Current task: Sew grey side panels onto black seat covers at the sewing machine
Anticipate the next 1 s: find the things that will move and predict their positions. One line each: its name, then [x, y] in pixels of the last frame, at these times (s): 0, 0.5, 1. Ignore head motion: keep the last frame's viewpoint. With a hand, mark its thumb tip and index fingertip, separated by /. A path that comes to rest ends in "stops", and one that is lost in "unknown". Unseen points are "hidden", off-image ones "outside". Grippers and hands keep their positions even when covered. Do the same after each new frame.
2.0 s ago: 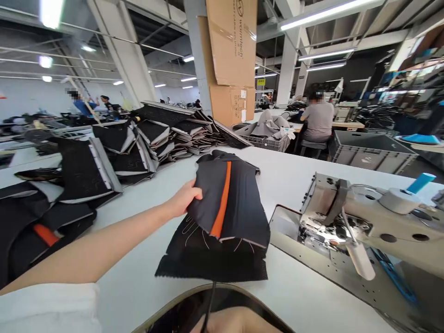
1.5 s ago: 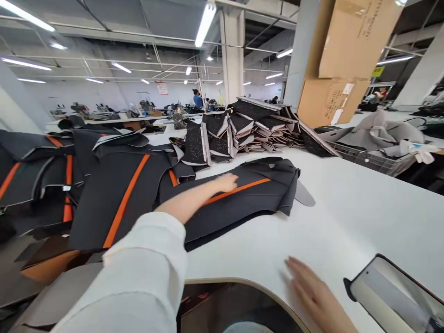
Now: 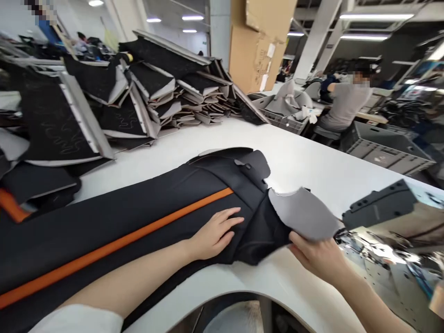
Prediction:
black seat cover with orange stripe: [160, 222] [208, 212] [229, 207]
left hand: [232, 233]/[245, 222] [257, 208]/[261, 200] unknown

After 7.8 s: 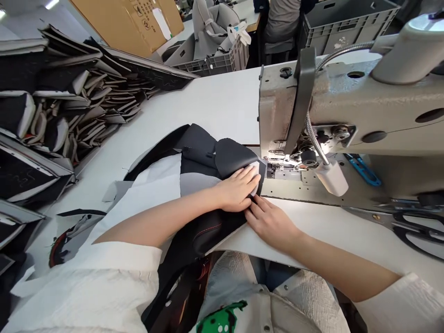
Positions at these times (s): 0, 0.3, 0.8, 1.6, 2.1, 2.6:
black seat cover with orange stripe: [194, 227] [203, 231] [202, 234] [203, 235] [200, 244] [209, 238]
grey side panel with white flap: [160, 190] [167, 191] [168, 192] [170, 192] [166, 201] [173, 195]
left hand: [249, 201]/[259, 178] [258, 203]/[272, 187] [262, 203]/[270, 177] [263, 202]/[270, 176] [258, 208]/[266, 191] [271, 183]/[271, 174]
right hand: [252, 217]/[249, 212] [263, 226]/[253, 216] [264, 224]/[254, 217] [266, 225]/[258, 219] [263, 229]/[258, 227] [270, 220]/[260, 215]

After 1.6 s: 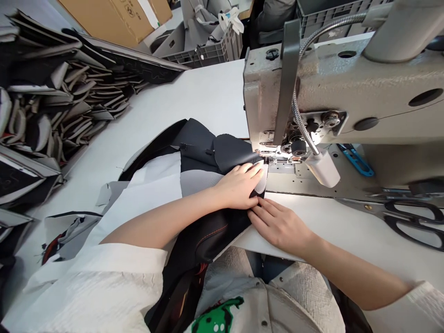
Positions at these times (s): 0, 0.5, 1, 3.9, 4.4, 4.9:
black seat cover with orange stripe: [198, 231] [195, 240] [204, 234] [219, 232] [187, 252] [190, 245]
grey side panel with white flap: [158, 190] [154, 199] [162, 192] [173, 155] [176, 180] [185, 193]
left hand: [256, 196]/[264, 170] [251, 202]/[259, 185] [264, 177]/[265, 168] [218, 178]/[232, 165] [243, 200]/[247, 192] [251, 207]/[263, 190]

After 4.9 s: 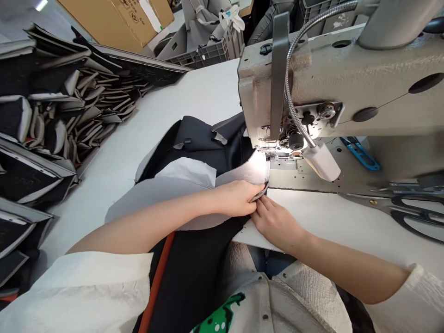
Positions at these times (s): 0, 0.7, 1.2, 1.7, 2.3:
black seat cover with orange stripe: [194, 240] [201, 234] [203, 228] [202, 228] [204, 224]
grey side panel with white flap: [187, 190] [190, 187] [191, 180] stops
left hand: [251, 203]/[264, 186] [259, 185]/[265, 178] [257, 176]/[263, 169] [258, 175]/[264, 167] [258, 174]/[266, 161]
right hand: [257, 212]/[251, 205] [265, 198]/[256, 191] [266, 193]/[257, 183] stops

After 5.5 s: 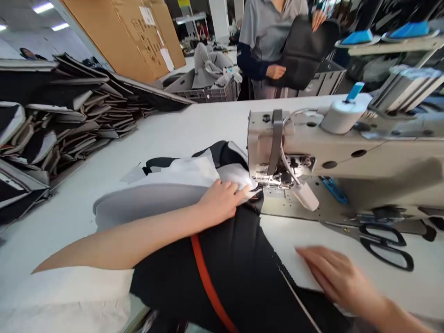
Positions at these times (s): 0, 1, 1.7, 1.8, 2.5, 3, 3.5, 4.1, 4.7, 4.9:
black seat cover with orange stripe: [219, 250] [223, 262] [223, 268] [223, 267] [223, 252] [230, 263] [241, 266] [242, 259] [242, 254] [246, 258]
grey side panel with white flap: [177, 190] [190, 196] [194, 199] [193, 198] [179, 197] [194, 188] [203, 203] [205, 196] stops
left hand: [234, 208]/[248, 190] [252, 206]/[252, 207] [255, 207]/[254, 209] [256, 206]/[255, 208] [252, 202]/[258, 190] [245, 209]/[253, 207] [247, 212]/[258, 200] [250, 208]/[259, 194] [252, 205]/[259, 192] [250, 217]/[254, 195]
right hand: [308, 266]/[295, 249] [254, 235]/[246, 224] [256, 232]/[247, 222] [257, 230]/[248, 220] [271, 217]/[258, 222] [236, 218]/[231, 217] [262, 233]/[248, 230] [274, 224]/[257, 219] [273, 217]/[257, 211] [277, 232]/[259, 231]

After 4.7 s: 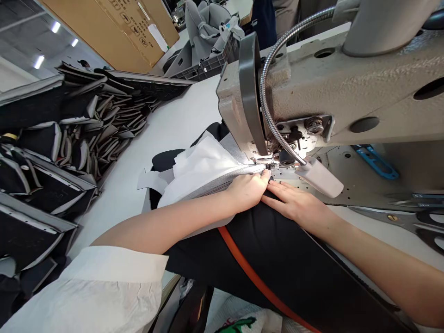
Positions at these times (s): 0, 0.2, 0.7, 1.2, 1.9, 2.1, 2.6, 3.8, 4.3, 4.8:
black seat cover with orange stripe: [246, 242] [251, 247] [252, 247] [249, 239] [250, 233] [253, 233] [218, 228] [229, 230] [226, 232] [236, 232]
grey side panel with white flap: [205, 180] [206, 183] [209, 180] [208, 176] [209, 172] [209, 170] [205, 151] [212, 187] [210, 190] [214, 208]
left hand: [258, 189]/[267, 172] [255, 202]/[260, 177] [256, 204]/[263, 182] [261, 194]/[267, 174] [259, 184]/[268, 177] [260, 188]/[267, 174] [202, 172]/[222, 150] [247, 197]/[256, 174] [246, 192]/[260, 174] [252, 195]/[267, 179]
right hand: [282, 202]/[262, 196] [287, 219]/[264, 218] [282, 217]/[262, 212] [289, 201]/[268, 197] [286, 193]/[267, 181] [294, 205]/[272, 193] [262, 246]/[235, 231] [273, 226]/[261, 216] stops

